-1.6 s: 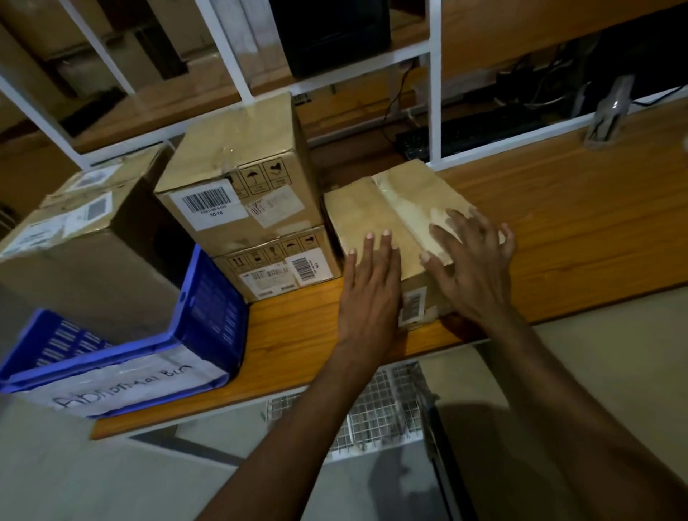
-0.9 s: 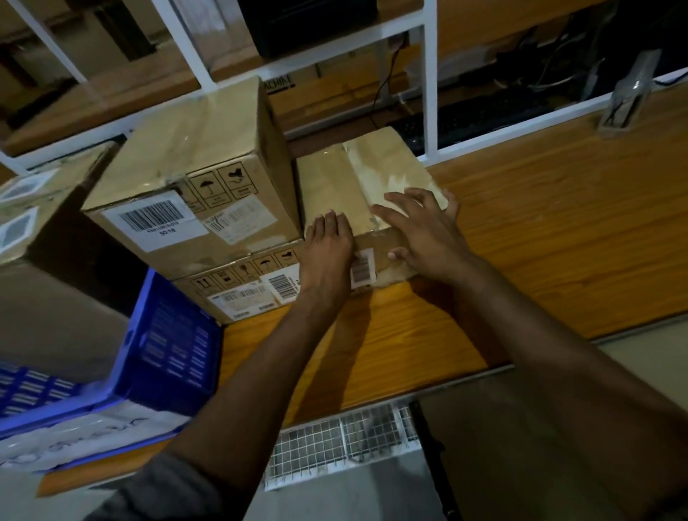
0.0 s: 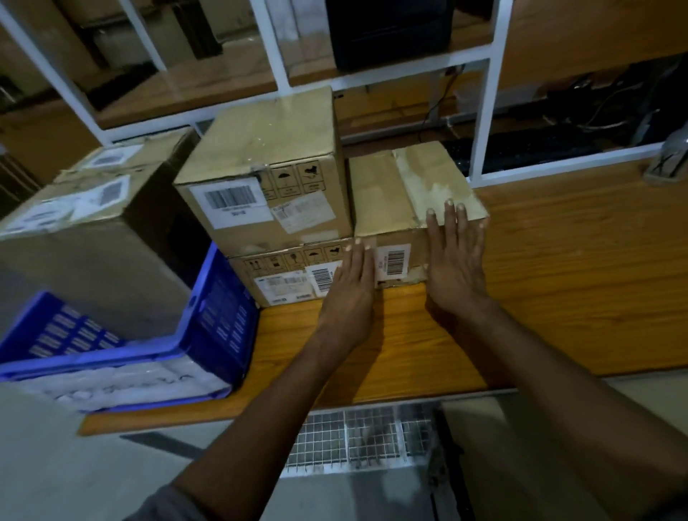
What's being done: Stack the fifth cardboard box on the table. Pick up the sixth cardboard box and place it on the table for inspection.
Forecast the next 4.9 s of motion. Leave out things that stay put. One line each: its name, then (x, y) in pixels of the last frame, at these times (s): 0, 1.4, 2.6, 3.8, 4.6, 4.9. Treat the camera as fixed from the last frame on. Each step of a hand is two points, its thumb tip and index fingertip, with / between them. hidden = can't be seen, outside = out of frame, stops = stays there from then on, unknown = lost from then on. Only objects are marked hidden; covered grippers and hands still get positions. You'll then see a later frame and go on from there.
cardboard box with torn tape strip: (414, 213) (431, 217) stops
taped PICO cardboard box with barcode: hidden (112, 395) (112, 395) (67, 373) outside outside
left hand: (360, 297)/(361, 244) outside (29, 381)/(29, 379) (70, 383)/(58, 388) outside outside
right hand: (424, 272)/(434, 213) outside (79, 358)/(78, 349) (93, 368)/(109, 349) outside outside

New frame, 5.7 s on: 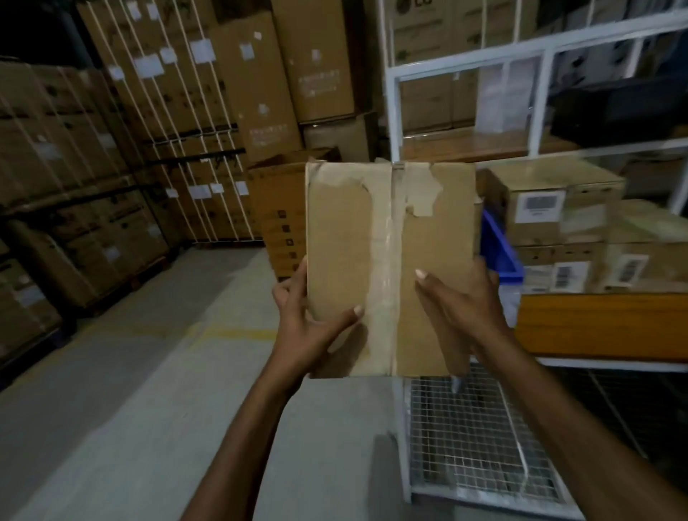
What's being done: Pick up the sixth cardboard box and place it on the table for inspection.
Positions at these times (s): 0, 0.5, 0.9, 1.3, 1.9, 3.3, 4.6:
taped PICO cardboard box with barcode: (390, 269) outside outside outside outside outside outside
left hand: (361, 309)/(311, 255) (639, 251)/(558, 249) outside/(634, 227) outside/(620, 207) outside/(621, 207) (676, 252)/(597, 206) outside/(667, 178)
right hand: (418, 270)/(456, 250) outside outside outside outside outside outside

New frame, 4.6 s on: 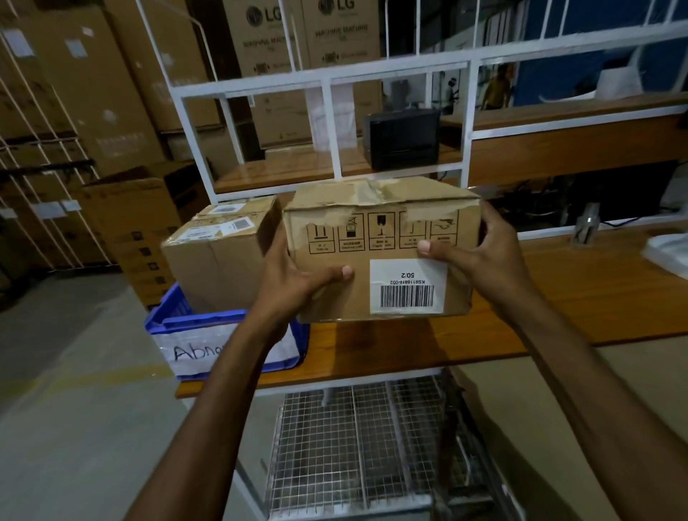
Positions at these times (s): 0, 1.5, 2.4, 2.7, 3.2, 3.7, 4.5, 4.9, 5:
taped PICO cardboard box with barcode: (382, 252) (390, 258) (382, 259) (387, 244) (387, 224) (386, 210) (382, 261) (381, 297) (385, 288)
left hand: (347, 272)/(308, 224) (349, 246)/(296, 203) (349, 257)/(292, 197) (352, 249)/(291, 206) (355, 240)/(293, 184) (352, 257)/(286, 177) (345, 300)/(329, 211) (340, 267)/(301, 218) (345, 291)/(296, 226)
right hand: (422, 243)/(448, 199) (427, 232)/(460, 175) (416, 243)/(455, 188) (416, 221)/(455, 168) (418, 236)/(461, 173) (426, 244)/(451, 186) (425, 270)/(456, 236) (423, 267)/(443, 225) (426, 272)/(449, 217)

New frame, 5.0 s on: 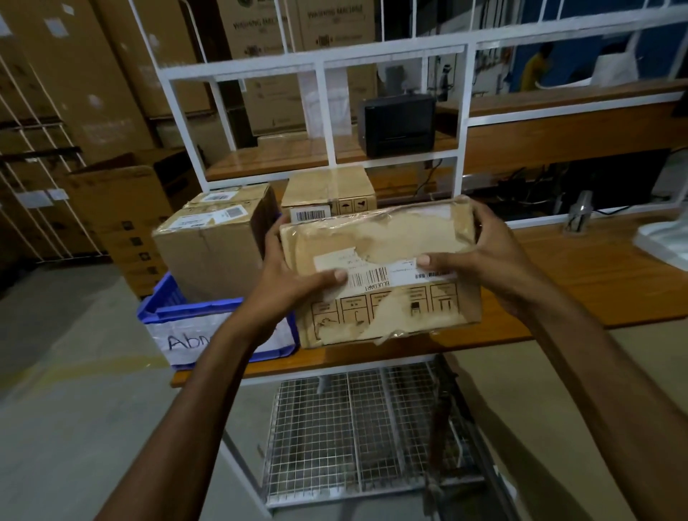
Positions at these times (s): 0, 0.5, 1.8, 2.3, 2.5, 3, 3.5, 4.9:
taped PICO cardboard box with barcode: (382, 274) (375, 255) (370, 290) (369, 292) (377, 313) (363, 308) (357, 281) (369, 316)
left hand: (341, 277)/(291, 212) (338, 260)/(300, 220) (384, 269)/(358, 236) (374, 294)/(325, 259) (360, 270)/(317, 238) (355, 298)/(329, 269) (348, 295)/(317, 261) (340, 263)/(308, 247)
right hand: (423, 258)/(446, 203) (412, 303)/(457, 194) (400, 272)/(431, 263) (402, 282)/(413, 258) (398, 268)/(409, 245) (378, 282)/(386, 267) (369, 295)/(394, 265) (383, 270)/(400, 247)

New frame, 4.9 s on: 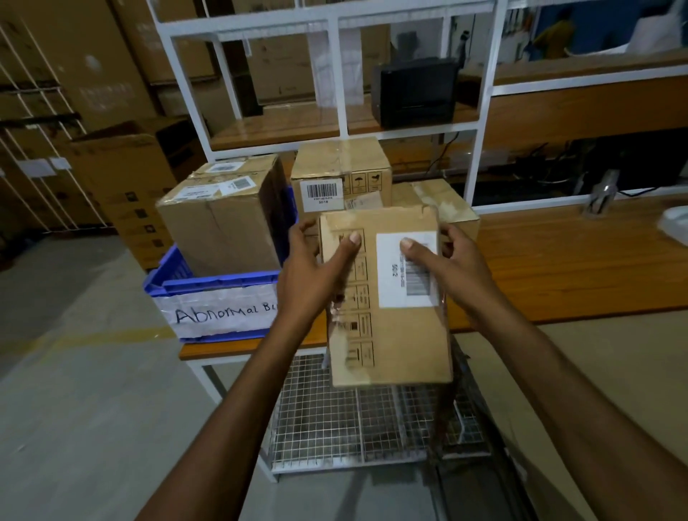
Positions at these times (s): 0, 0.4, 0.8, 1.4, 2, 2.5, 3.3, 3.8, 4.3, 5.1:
taped PICO cardboard box with barcode: (385, 295) (393, 286) (396, 283) (391, 281) (397, 300) (389, 263) (396, 308) (397, 295) (384, 258) (402, 291)
left hand: (357, 238)/(322, 221) (375, 269)/(349, 229) (363, 294)/(345, 255) (370, 341)/(343, 259) (373, 283)/(349, 246) (373, 286)/(337, 254) (375, 314)/(362, 242) (380, 297)/(354, 241) (354, 306)/(326, 254) (378, 318)/(345, 289)
right hand: (402, 248)/(420, 223) (407, 260)/(420, 235) (412, 292)/(428, 243) (417, 345)/(428, 257) (412, 266)/(434, 226) (407, 283)/(430, 244) (419, 309)/(424, 239) (409, 300)/(433, 223) (416, 324)/(404, 268) (427, 323)/(432, 244)

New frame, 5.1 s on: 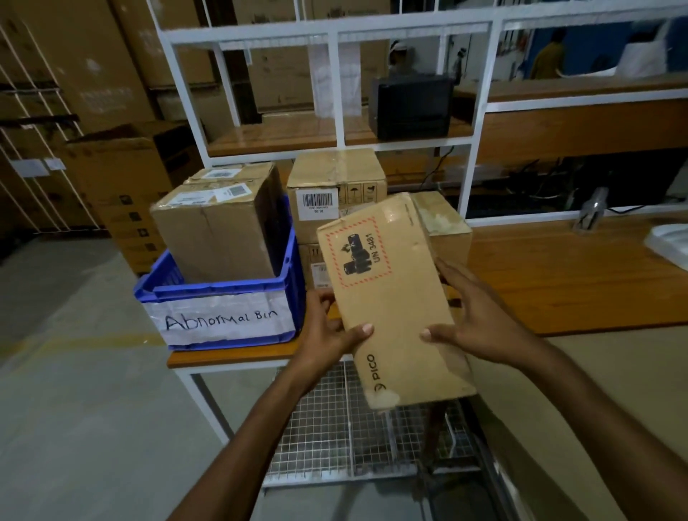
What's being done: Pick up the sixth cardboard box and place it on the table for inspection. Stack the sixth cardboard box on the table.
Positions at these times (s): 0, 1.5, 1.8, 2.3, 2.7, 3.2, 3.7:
taped PICO cardboard box with barcode: (393, 301) (383, 310) (399, 329) (495, 229) (468, 186) (441, 186) (432, 182)
left hand: (369, 327)/(337, 297) (351, 343)/(314, 307) (377, 373)/(338, 330) (449, 278)/(411, 217) (443, 225)/(416, 180) (410, 203)/(407, 175) (399, 201)/(394, 168)
right hand: (418, 333)/(424, 254) (399, 303)/(440, 217) (436, 328)/(412, 214) (539, 252)/(562, 148) (498, 221)/(531, 163) (472, 216)/(490, 168) (462, 210)/(476, 165)

